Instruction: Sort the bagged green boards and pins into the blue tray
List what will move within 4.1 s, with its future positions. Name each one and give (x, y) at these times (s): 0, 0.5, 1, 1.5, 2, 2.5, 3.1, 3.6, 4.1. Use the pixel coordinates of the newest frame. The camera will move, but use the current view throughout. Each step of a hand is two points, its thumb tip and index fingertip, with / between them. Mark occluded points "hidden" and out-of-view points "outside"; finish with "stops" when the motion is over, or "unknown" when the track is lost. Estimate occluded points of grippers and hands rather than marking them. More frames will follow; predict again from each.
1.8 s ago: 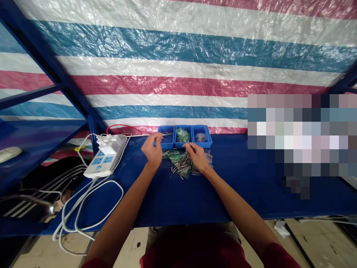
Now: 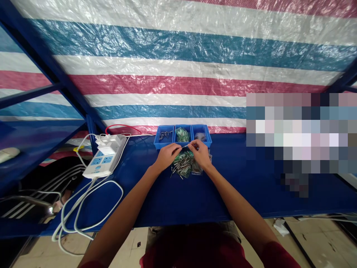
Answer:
small metal pin: (185, 146) (182, 149) (182, 148) (183, 147) (182, 149) (183, 149) (178, 146) (165, 137) hidden
left hand: (182, 149)/(182, 150) (181, 148)/(181, 152) (180, 145)/(179, 147) (178, 145)/(179, 148) (182, 149)/(180, 146) (182, 149)/(180, 153) (177, 144)/(177, 150) (165, 140)/(167, 137) (175, 146)/(177, 145)
right hand: (188, 144)/(189, 146) (184, 148)/(184, 151) (184, 145)/(184, 153) (188, 143)/(187, 151) (183, 148)/(183, 153) (186, 146)/(186, 151) (186, 145)/(184, 151) (182, 155)/(185, 155) (184, 160)/(185, 159)

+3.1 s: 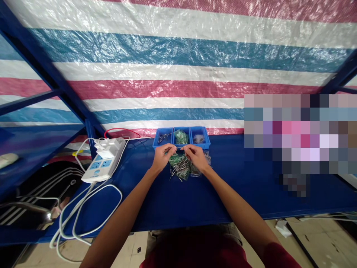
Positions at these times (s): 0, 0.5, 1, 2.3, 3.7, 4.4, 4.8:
small metal pin: (176, 149) (164, 140) hidden hidden hidden hidden hidden
small metal pin: hidden hidden hidden (185, 145) (182, 149) stops
left hand: (176, 147)/(176, 152) (164, 143)/(166, 140) (174, 148)/(176, 148) (176, 149)/(179, 148) (180, 150)/(179, 152) (179, 149)/(178, 153) (179, 148)/(179, 151)
right hand: (184, 148)/(182, 153) (181, 157)/(184, 157) (183, 162)/(184, 161) (188, 146)/(186, 147) (183, 147)/(185, 156) (181, 151)/(183, 155) (183, 148)/(184, 155)

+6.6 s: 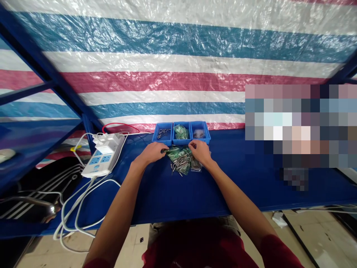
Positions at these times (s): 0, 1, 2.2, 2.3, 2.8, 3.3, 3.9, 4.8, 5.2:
small bag of green boards: (172, 152) (180, 141) (181, 140) (181, 138) (181, 132) stops
left hand: (164, 152)/(169, 151) (182, 144)/(176, 139) (182, 145)/(177, 153) (180, 142)/(175, 151) (180, 140)/(180, 136) unknown
right hand: (190, 145)/(188, 148) (187, 146)/(182, 142) (185, 142)/(186, 138) (188, 140)/(187, 136) (189, 148)/(188, 145) (190, 173)/(189, 150) (178, 163)/(183, 148) (178, 165)/(184, 146) (178, 152)/(183, 149)

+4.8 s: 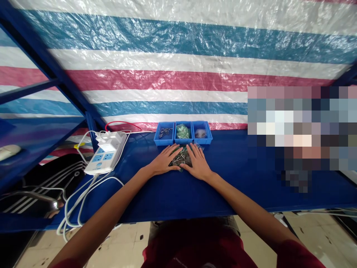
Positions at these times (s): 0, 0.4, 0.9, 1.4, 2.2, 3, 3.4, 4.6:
small metal pin: hidden hidden hidden hidden (179, 147) (183, 143) (184, 139) (182, 138)
left hand: (181, 170)/(183, 148) (177, 142)/(180, 141) (179, 138)/(181, 139) (175, 139)/(177, 140) (174, 139)/(175, 140) (173, 136)/(175, 137) (176, 138)/(177, 142) (181, 140)/(180, 144)
right hand: (180, 164)/(186, 146) (180, 151)/(184, 149) (181, 152)/(182, 152) (181, 153)/(181, 152) (181, 152)/(180, 153) (183, 144)/(184, 145) (185, 139)/(186, 141) (184, 139)/(184, 141)

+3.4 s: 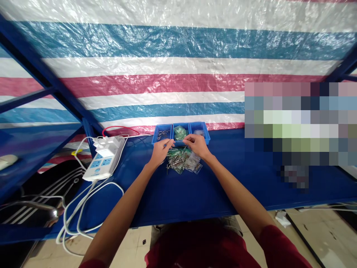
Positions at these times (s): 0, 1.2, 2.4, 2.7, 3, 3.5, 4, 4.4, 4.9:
small metal pin: (182, 141) (180, 140) (179, 143) (179, 141) (178, 147) stops
left hand: (174, 140)/(175, 145) (179, 142)/(178, 146) (176, 142)/(177, 145) (178, 141)/(178, 145) (176, 146)/(176, 150) (176, 145)/(176, 148) (176, 146)/(177, 149) (176, 143)/(177, 145) (180, 149)/(178, 144)
right hand: (183, 141)/(184, 143) (182, 141)/(182, 142) (181, 142)/(183, 146) (181, 139)/(182, 146) (180, 145)/(181, 151) stops

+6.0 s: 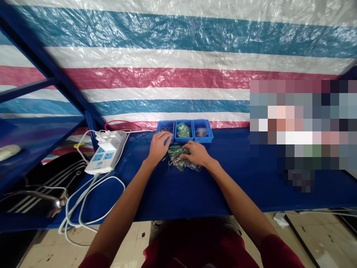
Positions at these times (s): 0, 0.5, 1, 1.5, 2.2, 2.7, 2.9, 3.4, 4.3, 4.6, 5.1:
small metal pin: hidden hidden hidden hidden (183, 152) (184, 143) (183, 143) stops
left hand: (171, 137)/(174, 136) (175, 141)/(177, 141) (175, 142)/(178, 142) (175, 143)/(178, 142) (176, 143)/(179, 143) (179, 144)/(181, 143) (180, 144)/(181, 145) (180, 144)/(180, 146) (179, 142)/(178, 142) stops
right hand: (180, 155)/(182, 150) (181, 156)/(183, 150) (182, 155)/(183, 152) (183, 153)/(183, 152) (183, 153)/(184, 151) (186, 142)/(187, 142) (185, 142)/(186, 143) (184, 142)/(185, 146) stops

